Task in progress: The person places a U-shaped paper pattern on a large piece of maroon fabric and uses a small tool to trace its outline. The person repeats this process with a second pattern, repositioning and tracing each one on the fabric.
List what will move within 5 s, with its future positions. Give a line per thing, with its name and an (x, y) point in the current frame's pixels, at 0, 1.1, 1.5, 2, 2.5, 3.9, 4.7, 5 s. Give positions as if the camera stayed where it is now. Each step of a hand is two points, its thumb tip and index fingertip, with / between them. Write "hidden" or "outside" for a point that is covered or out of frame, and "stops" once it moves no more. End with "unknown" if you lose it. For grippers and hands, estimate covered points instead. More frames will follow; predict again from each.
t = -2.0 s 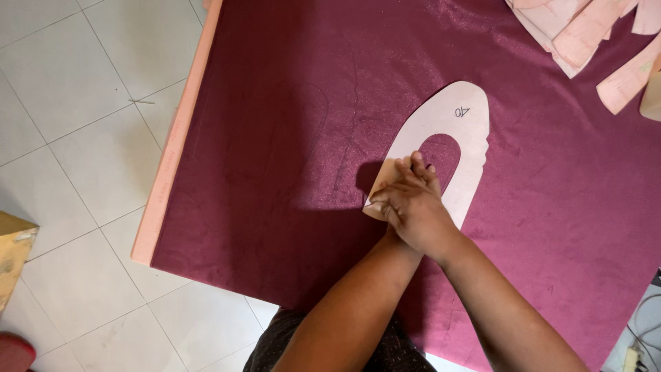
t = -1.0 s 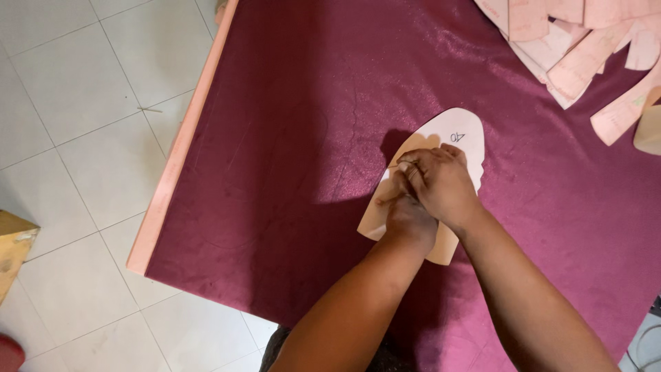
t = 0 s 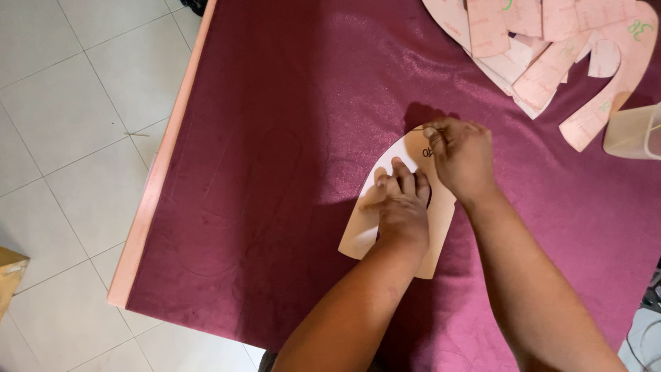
thin tracing pen refill: (426, 128) (454, 147) (453, 152) (456, 180) (454, 186) (453, 196) (452, 206) (448, 211)
left hand: (404, 240)/(419, 165) (387, 239)/(424, 169) (383, 239)/(423, 169) (370, 238)/(422, 172) (371, 232)/(420, 171) (374, 234)/(415, 167) (377, 225)/(429, 182) (377, 227)/(428, 182)
right hand: (430, 127)/(434, 128) (453, 151)/(456, 151) (456, 158)/(458, 162) (458, 183)/(455, 183) (459, 189)/(457, 189) (449, 197)/(448, 194) (449, 206)/(447, 201) (447, 212)/(444, 208)

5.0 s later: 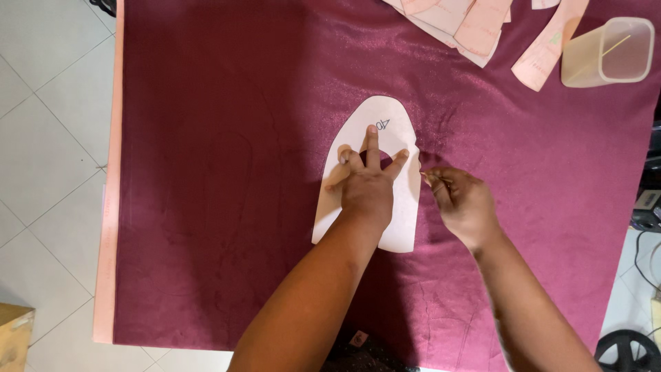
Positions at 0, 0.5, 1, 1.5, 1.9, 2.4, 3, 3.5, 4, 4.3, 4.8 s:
thin tracing pen refill: (432, 176) (431, 165) (433, 183) (429, 239) (427, 178) (425, 214) (429, 204) (431, 225) (428, 233) (429, 212) (429, 247)
left hand: (365, 205)/(408, 150) (362, 204)/(407, 149) (358, 204)/(406, 148) (363, 209)/(406, 147) (365, 218)/(402, 147) stops
right hand: (431, 176)/(428, 173) (431, 166)/(428, 164) (431, 184)/(429, 181) (426, 227)/(424, 249) (430, 184)/(425, 195) (425, 223)/(421, 228) (431, 201)/(429, 205) (426, 225)/(427, 231) (430, 237)/(423, 235) (431, 216)/(425, 218) (429, 254)/(425, 246)

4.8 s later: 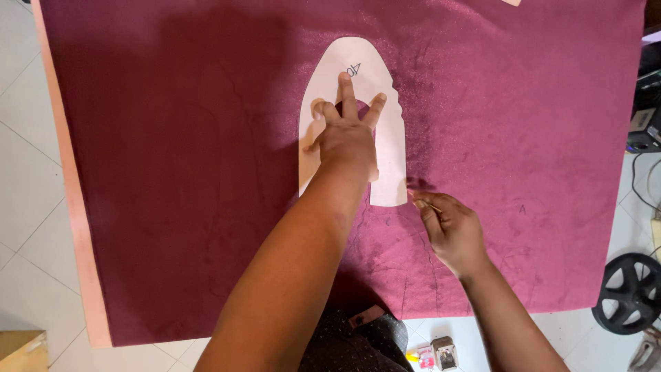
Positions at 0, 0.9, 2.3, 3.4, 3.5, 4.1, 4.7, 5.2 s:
thin tracing pen refill: (422, 202) (411, 207) (400, 210) (390, 212) (384, 206) (387, 210) (391, 183) (394, 154)
left hand: (353, 179)/(384, 96) (381, 196)/(386, 103) (380, 200)/(384, 106) (366, 170)/(386, 106) (368, 170)/(384, 110) (370, 172)/(387, 112) (353, 152)/(378, 110) (337, 140)/(347, 111)
right hand: (423, 208)/(419, 201) (409, 212)/(404, 207) (401, 209)/(396, 216) (384, 213)/(382, 209) (382, 206)/(382, 203) (389, 217)/(388, 213) (391, 184)/(390, 184) (391, 156)/(392, 154)

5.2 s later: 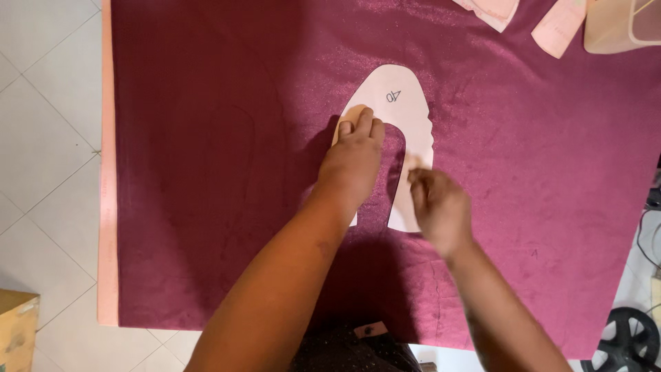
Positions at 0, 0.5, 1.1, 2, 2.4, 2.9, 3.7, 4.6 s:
thin tracing pen refill: (415, 176) (420, 138) (418, 135) (409, 119) (415, 129) (382, 125) (377, 136) (369, 219)
left hand: (363, 154)/(376, 128) (347, 155)/(359, 133) (343, 149)/(359, 126) (340, 148)/(362, 126) (341, 149)/(361, 126) (345, 146)/(362, 127) (346, 147)/(360, 127) (339, 158)/(368, 122)
right hand: (412, 177)/(413, 175) (422, 144)/(422, 141) (417, 139)/(418, 134) (405, 119)/(404, 117) (410, 126)/(415, 125) (382, 129)/(381, 124) (380, 139)/(380, 134) (373, 223)/(370, 218)

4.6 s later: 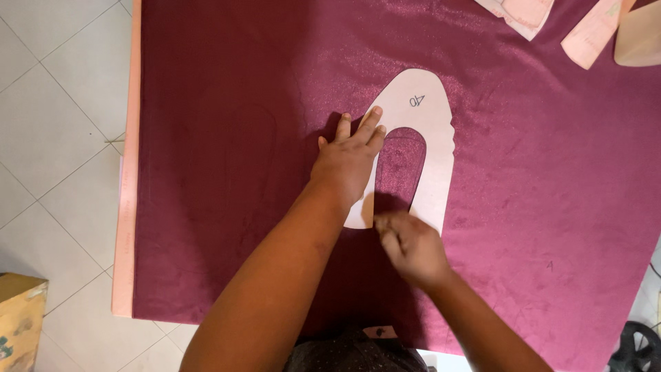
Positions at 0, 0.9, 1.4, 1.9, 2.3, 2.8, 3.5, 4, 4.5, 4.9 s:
thin tracing pen refill: (381, 222) (388, 218) (394, 214) (396, 222) (388, 227) (364, 226) (360, 228) (360, 226) (357, 230) (388, 229)
left hand: (353, 160)/(385, 125) (346, 186)/(384, 121) (355, 189)/(393, 112) (364, 191)/(396, 111) (363, 192)/(396, 112) (353, 182)/(394, 115) (352, 181)/(393, 115) stops
right hand: (385, 227)/(381, 221) (389, 219)/(384, 210) (395, 222)/(391, 212) (397, 228)/(393, 219) (387, 231)/(383, 224) (370, 234)/(363, 227) (359, 231)/(357, 226) (362, 234)/(361, 231) (363, 238)/(358, 229) (380, 231)/(379, 229)

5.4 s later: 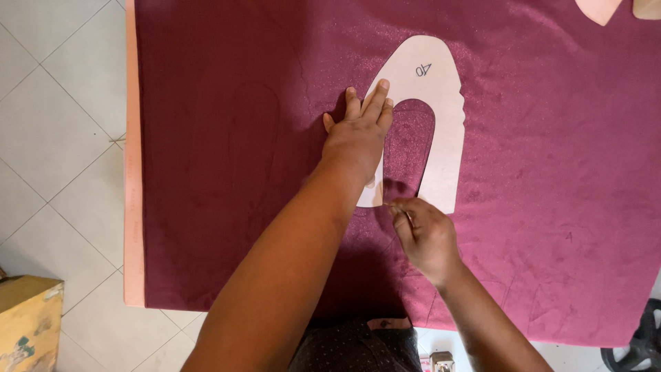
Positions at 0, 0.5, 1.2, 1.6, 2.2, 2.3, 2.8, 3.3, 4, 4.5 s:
U-shaped pink paper pattern marked 40: (418, 86) (418, 86) (410, 66) (454, 177) (517, 322) (524, 296) (499, 223) (461, 232) (458, 232) (452, 228)
thin tracing pen refill: (397, 207) (392, 192) hidden hidden (562, 275) (580, 273) (537, 244) (495, 215) (517, 199) (503, 195)
left hand: (357, 169)/(392, 97) (362, 159)/(392, 94) (355, 135)/(327, 91) (369, 225)/(373, 223) (414, 256)/(418, 242) (420, 262)/(421, 228) (377, 259)/(376, 238) (418, 228)/(406, 177) (412, 228)/(403, 177) (400, 212)/(401, 169)
right hand: (396, 207)/(394, 205) (397, 196)/(390, 189) outside outside (547, 272)/(520, 274) (557, 266)/(538, 264) (522, 203)/(508, 193) (468, 210)/(501, 206) (491, 197)/(498, 198) (479, 198)/(493, 201)

